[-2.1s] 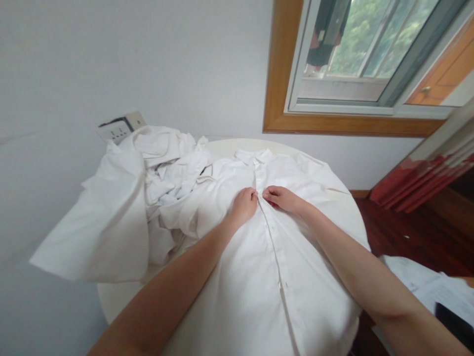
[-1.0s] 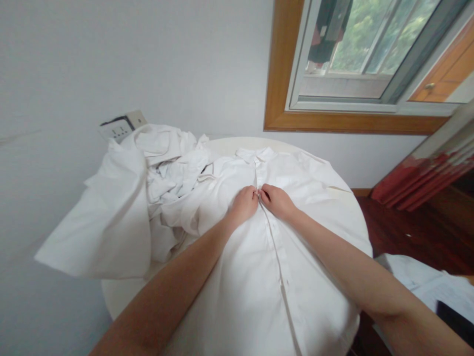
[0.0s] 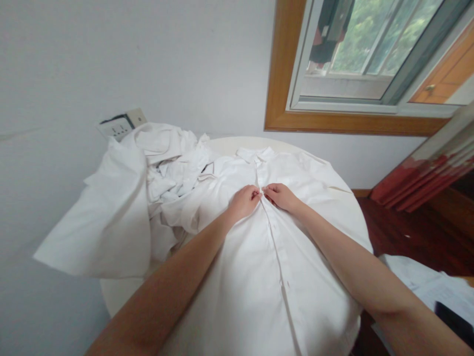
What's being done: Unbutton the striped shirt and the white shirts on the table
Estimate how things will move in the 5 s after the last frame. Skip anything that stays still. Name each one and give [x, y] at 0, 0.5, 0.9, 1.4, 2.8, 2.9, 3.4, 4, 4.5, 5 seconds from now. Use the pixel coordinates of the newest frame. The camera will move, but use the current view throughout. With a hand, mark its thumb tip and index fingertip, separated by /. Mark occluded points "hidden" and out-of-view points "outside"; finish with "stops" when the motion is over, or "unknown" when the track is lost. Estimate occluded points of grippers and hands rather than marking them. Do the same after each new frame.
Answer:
white button-up shirt: [274, 245] [273, 243] [274, 235] [273, 231] [269, 229] stops
left hand: [260, 194]/[259, 197] [255, 195]/[259, 186] [256, 188]/[255, 179] [256, 185]/[255, 177] [257, 199]/[258, 201] [259, 200]/[260, 203] [261, 205]/[260, 205] [262, 206]/[260, 208] [258, 205]/[260, 208] [259, 200]/[259, 208]
right hand: [262, 189]/[269, 200] [270, 191]/[272, 180] unknown

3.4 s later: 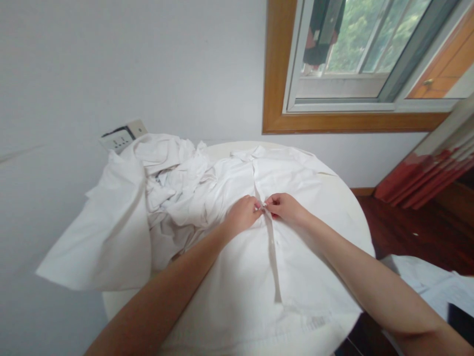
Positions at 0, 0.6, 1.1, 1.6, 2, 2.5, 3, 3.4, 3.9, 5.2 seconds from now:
white button-up shirt: [270, 230] [269, 232] [269, 233] [269, 234] [268, 233] [268, 232] [268, 234] [268, 232] [268, 232] [264, 215]
left hand: [261, 210]/[260, 209] [261, 211]/[260, 213] [258, 210]/[260, 212] [258, 205]/[259, 213] [257, 204]/[258, 213] [257, 204]/[258, 212] [256, 205]/[259, 211] [258, 204]/[258, 212] [257, 206]/[257, 207] [252, 192]/[256, 184]
right hand: [266, 209]/[267, 211] [263, 209]/[264, 212] [263, 209]/[263, 212] [263, 208]/[264, 211] [263, 207]/[262, 211] [261, 203]/[264, 209] [261, 204]/[262, 208] [262, 200]/[263, 211] [263, 199]/[264, 210] [270, 219]/[264, 205]

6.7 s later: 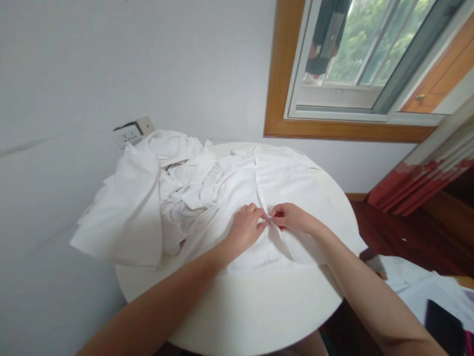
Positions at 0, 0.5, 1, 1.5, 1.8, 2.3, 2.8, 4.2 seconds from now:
left hand: [265, 223]/[266, 219] [264, 220]/[262, 224] [263, 218]/[262, 224] [261, 219]/[261, 226] [261, 214]/[259, 225] [260, 218]/[259, 224] [257, 214]/[258, 222] [252, 218]/[250, 201]
right hand: [273, 221]/[273, 223] [272, 215]/[271, 218] [269, 220]/[267, 222] [265, 220]/[266, 219] [263, 220]/[267, 220] [264, 222]/[267, 225] [261, 213]/[265, 222] [276, 218]/[273, 201]

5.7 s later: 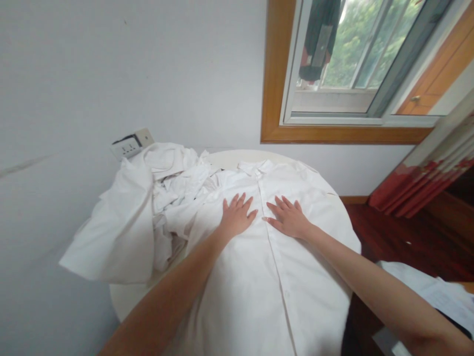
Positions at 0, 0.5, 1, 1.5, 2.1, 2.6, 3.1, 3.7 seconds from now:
white button-up shirt: [272, 252] [269, 251] [267, 244] stops
left hand: [255, 211]/[252, 198] [250, 193]/[251, 185] [252, 183]/[254, 180] [254, 188]/[254, 179] [257, 191]/[254, 181] [253, 188]/[254, 181] [253, 188]/[257, 181] [260, 181]/[257, 176]
right hand: [267, 217]/[268, 203] [258, 202]/[256, 194] [263, 181]/[262, 183] [260, 179]/[259, 181] [260, 176]/[260, 179] [261, 184]/[256, 182] [262, 185]/[262, 181] unknown

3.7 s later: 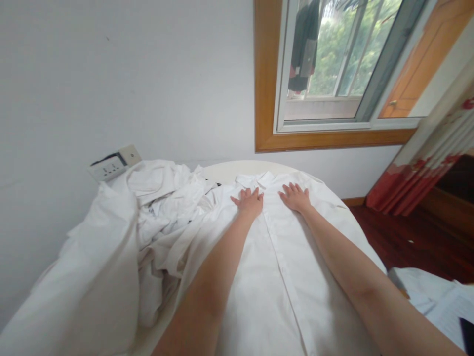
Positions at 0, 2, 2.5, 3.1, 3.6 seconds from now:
white button-up shirt: [278, 262] [280, 269] [283, 265] [284, 271] [283, 269]
left hand: [261, 193]/[257, 188] [218, 195]/[215, 194] [239, 165]/[235, 166] [202, 195]/[199, 183] [208, 204]/[209, 202]

